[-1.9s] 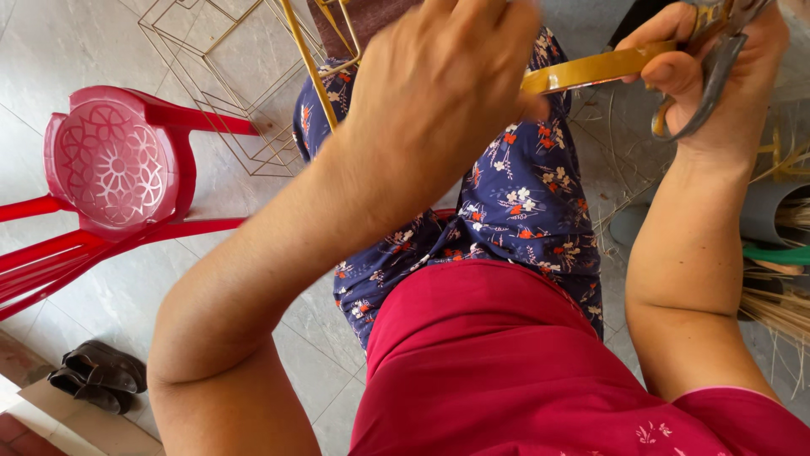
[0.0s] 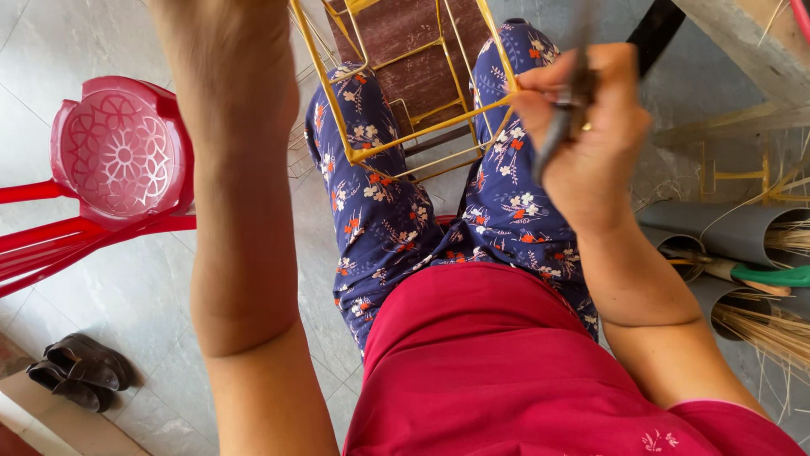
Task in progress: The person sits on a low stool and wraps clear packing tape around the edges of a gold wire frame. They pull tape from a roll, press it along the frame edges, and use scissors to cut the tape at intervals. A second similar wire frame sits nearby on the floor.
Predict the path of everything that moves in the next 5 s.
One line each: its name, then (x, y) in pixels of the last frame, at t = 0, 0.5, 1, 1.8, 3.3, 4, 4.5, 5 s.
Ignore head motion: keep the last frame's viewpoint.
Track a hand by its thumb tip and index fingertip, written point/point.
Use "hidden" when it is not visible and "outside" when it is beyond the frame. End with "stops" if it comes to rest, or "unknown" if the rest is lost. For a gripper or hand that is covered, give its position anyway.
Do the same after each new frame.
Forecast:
yellow tape roll: hidden (219, 87) (287, 106) (375, 144) (576, 37) (559, 35) (564, 39) (575, 38)
dark-handled scissors: (572, 91) (512, 147) outside (596, 39) outside outside (636, 23) (650, 37)
yellow-taped wire frame: (418, 70) (407, 62) (414, 68) (411, 47) (418, 56) (415, 36) (437, 32) (449, 16)
left hand: outside (262, 126)/(231, 100) (314, 150)/(299, 132) (357, 219)/(357, 183) (367, 79)/(349, 73) (360, 71)/(339, 27) (446, 70)/(451, 47) (501, 49)/(503, 39)
right hand: (519, 93)/(557, 89) (484, 130)/(507, 92) (479, 1)/outside (523, 70)/(536, 27) (586, 18)/outside (577, 23)/outside (590, 25)/outside (606, 24)/outside

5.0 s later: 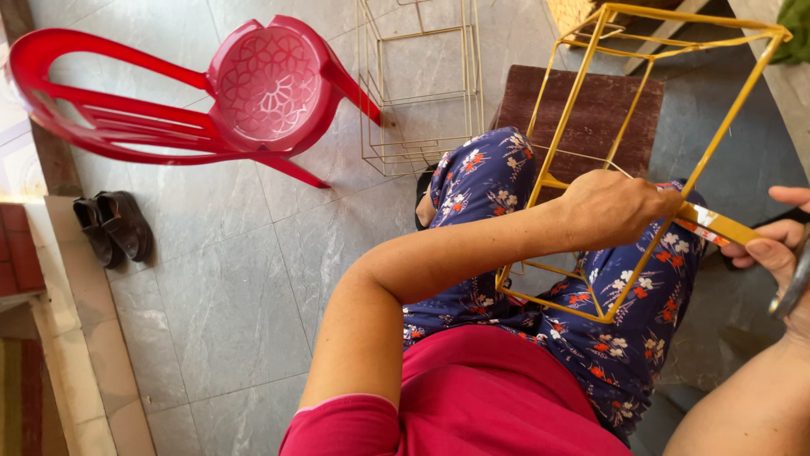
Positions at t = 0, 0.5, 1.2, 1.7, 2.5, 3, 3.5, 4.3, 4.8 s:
yellow tape roll: (719, 228) (666, 220) (649, 242) (546, 212) outside (767, 263) (734, 246) stops
dark-handled scissors: (795, 272) (735, 220) (736, 255) (602, 201) outside outside (796, 286) (756, 293) (761, 289)
yellow-taped wire frame: (626, 158) (561, 162) (592, 171) (615, 173) (584, 213) (579, 203) (589, 209) (584, 207) (577, 200)
left hand: (658, 213)/(664, 205) (614, 243)/(599, 232) (578, 241)/(569, 229) (505, 187)/(513, 183) (484, 195)/(478, 199) (484, 189)/(477, 189) (500, 204)/(504, 190) (552, 208)/(575, 197) (683, 230)/(688, 219)
right hand: (758, 237)/(780, 214) (710, 214)/(707, 171) (686, 219)/(694, 190) (555, 217)/(588, 176) (803, 314)/outside (769, 282)/outside (723, 266)/(790, 255) (696, 261)/(751, 263) (694, 265)/(747, 263)

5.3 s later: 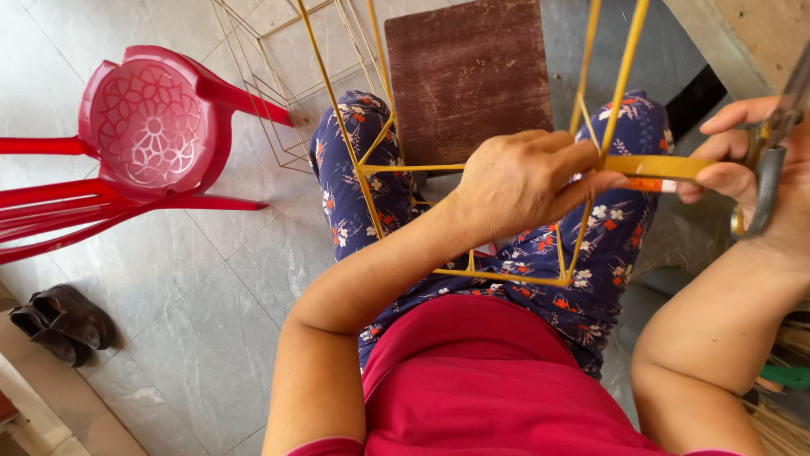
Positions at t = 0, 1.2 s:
yellow tape roll: (658, 172) (489, 167)
dark-handled scissors: (772, 146) (566, 152)
yellow-taped wire frame: (475, 133) (494, 141)
left hand: (613, 181)/(582, 168) (436, 163)/(433, 154)
right hand: (697, 158)/(715, 131) (516, 186)/(540, 131)

